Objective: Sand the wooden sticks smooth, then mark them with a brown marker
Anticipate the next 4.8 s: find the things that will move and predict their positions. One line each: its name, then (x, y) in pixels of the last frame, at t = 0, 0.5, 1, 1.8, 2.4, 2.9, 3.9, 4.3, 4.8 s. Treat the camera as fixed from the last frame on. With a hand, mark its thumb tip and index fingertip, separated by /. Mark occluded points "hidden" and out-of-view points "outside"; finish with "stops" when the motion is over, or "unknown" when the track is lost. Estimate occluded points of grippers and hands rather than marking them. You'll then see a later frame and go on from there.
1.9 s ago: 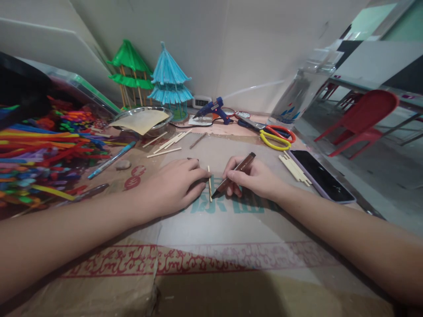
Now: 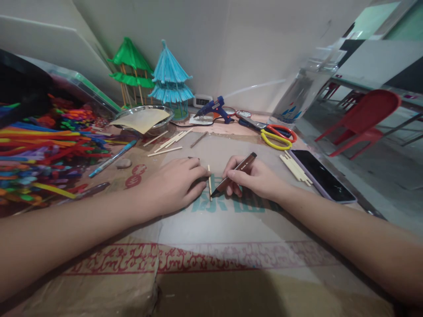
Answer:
right hand: (221, 174)/(227, 178) (221, 176)/(227, 181) (222, 167)/(227, 171) (220, 172)/(227, 176) (221, 175)/(227, 180) (221, 175)/(227, 180) (220, 172)/(227, 177) (223, 165)/(227, 171) (222, 171)/(228, 177)

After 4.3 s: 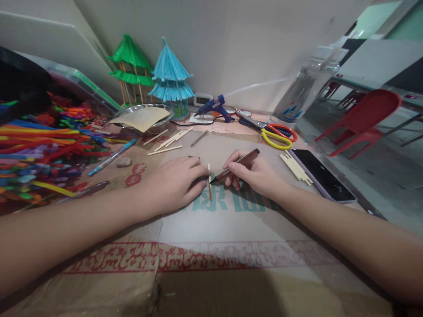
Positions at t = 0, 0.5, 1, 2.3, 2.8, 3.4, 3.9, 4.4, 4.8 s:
brown marker: (235, 166) (235, 171) (235, 175) (234, 167) (234, 171) (234, 168) (235, 172) (235, 168) (234, 167)
right hand: (224, 164)/(227, 170) (222, 170)/(228, 176) (220, 176)/(228, 180) (223, 166)/(225, 170) (221, 171)/(226, 175) (222, 166)/(226, 171) (221, 171)/(226, 175) (222, 167)/(225, 172) (222, 166)/(225, 170)

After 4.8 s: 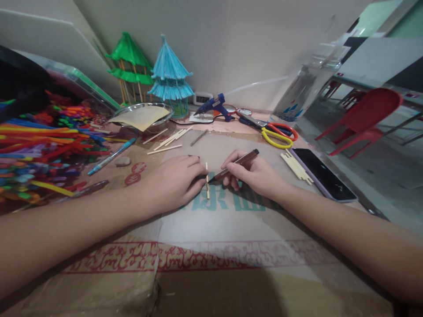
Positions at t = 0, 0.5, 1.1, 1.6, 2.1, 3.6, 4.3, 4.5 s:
brown marker: (235, 166) (235, 168) (234, 165) (234, 168) (234, 173) (233, 172) (233, 175) (233, 176)
right hand: (222, 165)/(225, 169) (222, 167)/(225, 173) (221, 164)/(224, 168) (221, 166)/(225, 170) (220, 174)/(226, 176) (220, 172)/(224, 176) (220, 177)/(226, 180) (219, 178)/(225, 181)

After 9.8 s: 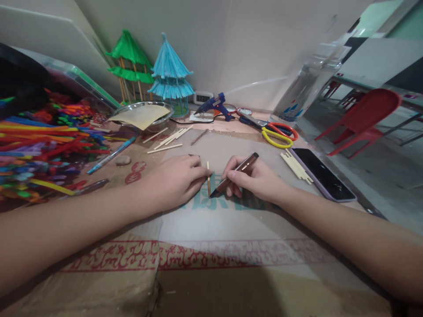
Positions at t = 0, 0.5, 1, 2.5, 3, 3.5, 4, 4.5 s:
brown marker: (235, 174) (235, 175) (235, 173) (236, 161) stops
left hand: (203, 180)/(210, 177) (204, 180)/(211, 176) (204, 178)/(213, 172) (210, 201)/(210, 192) (210, 200)/(213, 188) stops
right hand: (221, 175)/(226, 179) (221, 176)/(225, 180) (221, 173)/(225, 178) (224, 160)/(227, 164) (227, 157)/(230, 162) (227, 157)/(229, 162) (226, 161)/(230, 166) (226, 156)/(229, 160)

